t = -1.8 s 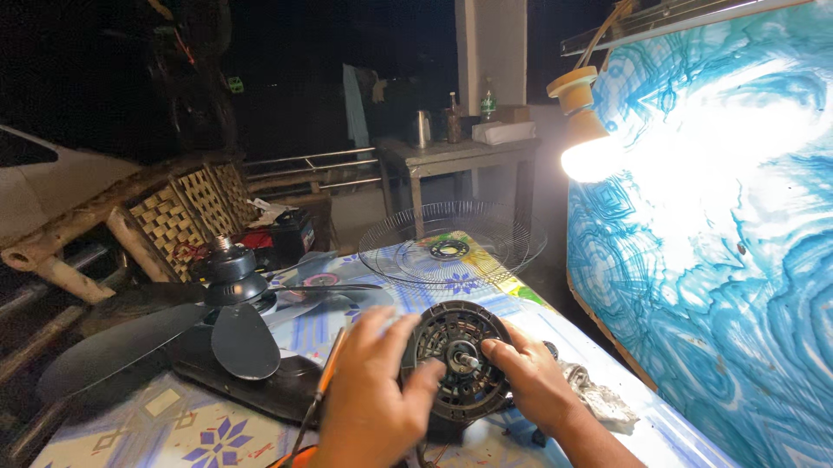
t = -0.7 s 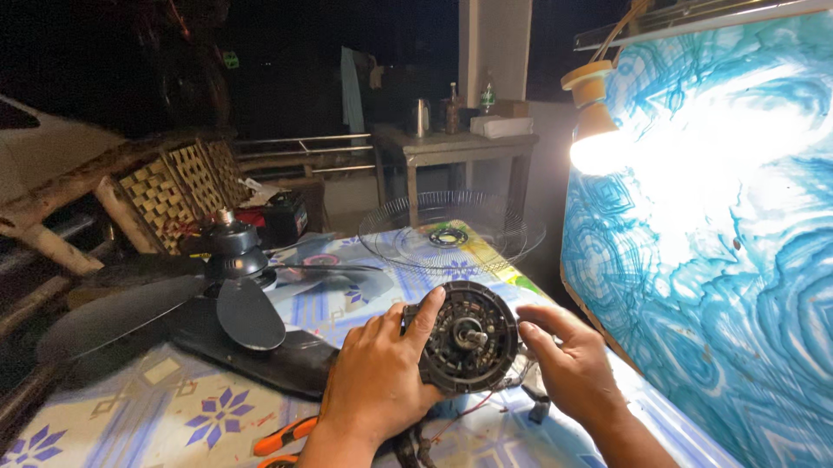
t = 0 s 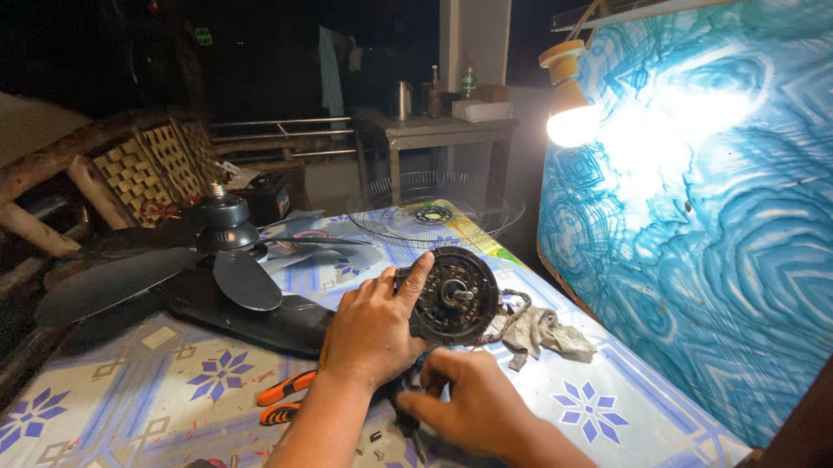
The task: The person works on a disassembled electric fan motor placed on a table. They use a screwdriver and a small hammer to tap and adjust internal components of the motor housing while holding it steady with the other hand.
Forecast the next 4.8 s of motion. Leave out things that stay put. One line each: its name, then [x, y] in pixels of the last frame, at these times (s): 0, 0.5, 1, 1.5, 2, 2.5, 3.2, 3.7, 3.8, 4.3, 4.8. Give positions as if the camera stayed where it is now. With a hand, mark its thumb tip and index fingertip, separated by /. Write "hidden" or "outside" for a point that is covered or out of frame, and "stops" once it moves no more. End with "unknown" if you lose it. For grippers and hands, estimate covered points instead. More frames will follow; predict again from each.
black-handled screwdriver: [407, 419] [407, 400] [432, 401] [523, 290] [523, 261] [523, 282] [514, 281] [512, 278] [510, 279] [504, 277] [503, 276]
left hand: [429, 340]/[430, 248] [440, 340]/[428, 246] [435, 343]/[429, 247] [433, 348]/[426, 247] [438, 338]/[413, 247] stops
right hand: [404, 404]/[432, 396] [429, 418]/[436, 398] [444, 413]/[442, 397] [521, 294]/[523, 270] [512, 269]/[532, 248] [516, 288]/[532, 267] [504, 290]/[521, 268] [501, 289]/[518, 267] [499, 292]/[516, 267] [498, 289]/[505, 247] [482, 283]/[501, 258]

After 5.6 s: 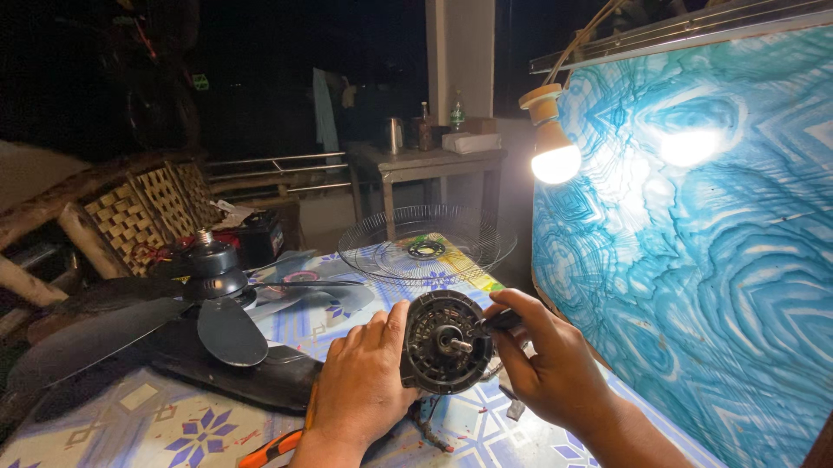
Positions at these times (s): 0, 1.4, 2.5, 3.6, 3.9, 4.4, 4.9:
black-handled screwdriver: [496, 322] [498, 323] [546, 301] [464, 397] [514, 381] [507, 390] [500, 399]
left hand: [430, 390]/[405, 295] [431, 388]/[402, 295] [430, 383]/[402, 297] [416, 380]/[378, 307] [428, 390]/[381, 301] [423, 386]/[392, 302] [405, 388]/[393, 309]
right hand: [496, 335]/[497, 296] [499, 333]/[496, 311] [555, 278]/[571, 263] [463, 386]/[444, 375] [514, 338]/[494, 349] [465, 369]/[479, 312] [486, 360]/[481, 314]

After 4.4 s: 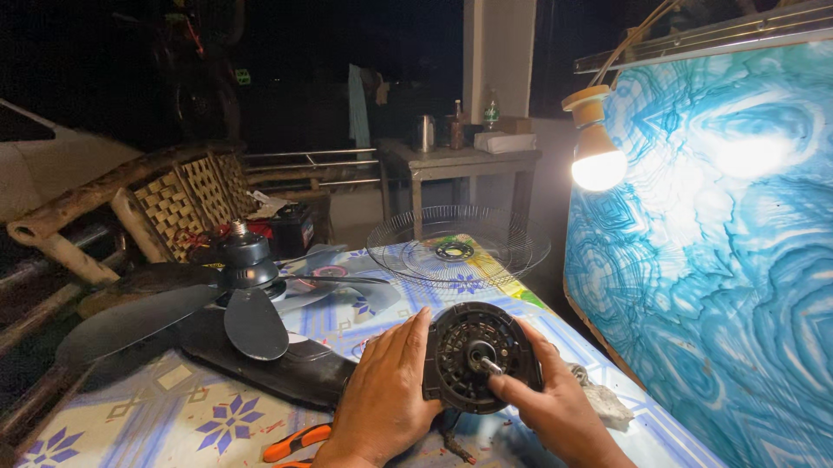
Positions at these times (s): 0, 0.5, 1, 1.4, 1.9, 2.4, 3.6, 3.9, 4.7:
black round fan motor housing: [478, 358] [485, 363] [486, 359] [483, 359] [484, 350] [482, 337] stops
black-handled screwdriver: [542, 406] [533, 414] [534, 410] [536, 406] [537, 402] [521, 453] outside stops
left hand: [450, 395]/[423, 307] [431, 395]/[423, 314] [418, 390]/[424, 318] [418, 392]/[422, 317] [422, 389]/[423, 313] [424, 377]/[419, 313] stops
right hand: [495, 380]/[511, 321] [517, 372]/[513, 324] [518, 371]/[516, 324] [518, 372]/[518, 330] [531, 407]/[526, 374] [513, 441]/[506, 413] outside outside outside

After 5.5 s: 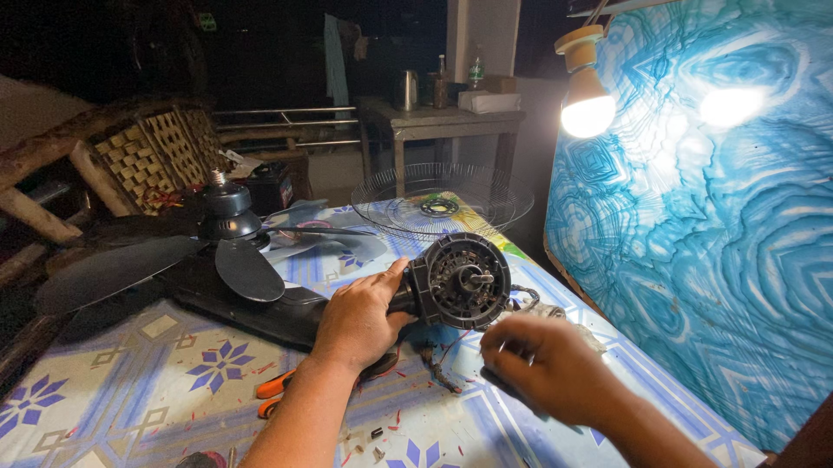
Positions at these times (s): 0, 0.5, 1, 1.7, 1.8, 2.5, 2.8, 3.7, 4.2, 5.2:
small metal screw: [501, 346] [499, 304] [497, 265] hidden hidden hidden hidden [488, 300] [483, 301] [476, 302]
right hand: [495, 361]/[492, 365] [475, 313]/[477, 303] [500, 275]/[499, 274] [449, 284]/[444, 279] [447, 293]/[437, 282] [455, 289]/[456, 288] [456, 264]/[459, 261] [491, 300]/[485, 307] [488, 306]/[489, 300] [478, 311]/[481, 302]

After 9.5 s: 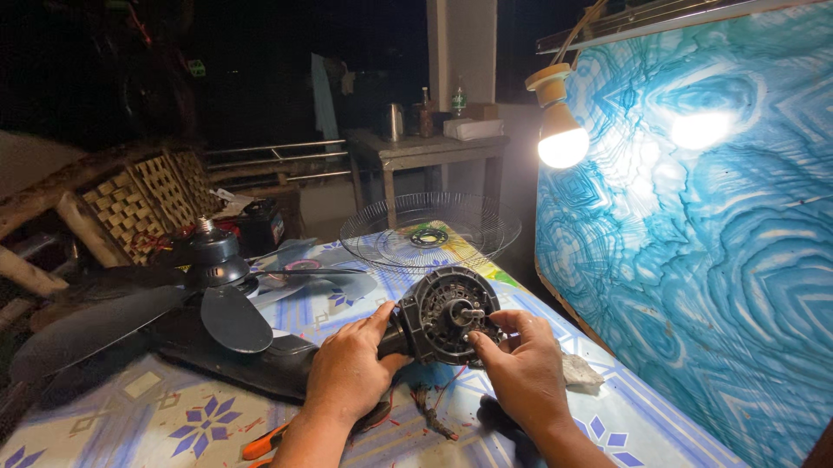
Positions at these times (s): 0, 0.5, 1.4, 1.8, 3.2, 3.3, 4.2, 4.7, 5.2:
black-handled screwdriver: [493, 411] [504, 415] [534, 314] [523, 324] [506, 331] stops
right hand: [473, 335]/[491, 320] [498, 432]/[501, 401] [567, 302]/[561, 287] [540, 314]/[537, 298] [516, 325]/[513, 310] [516, 324]/[515, 308] [515, 327]/[513, 310] stops

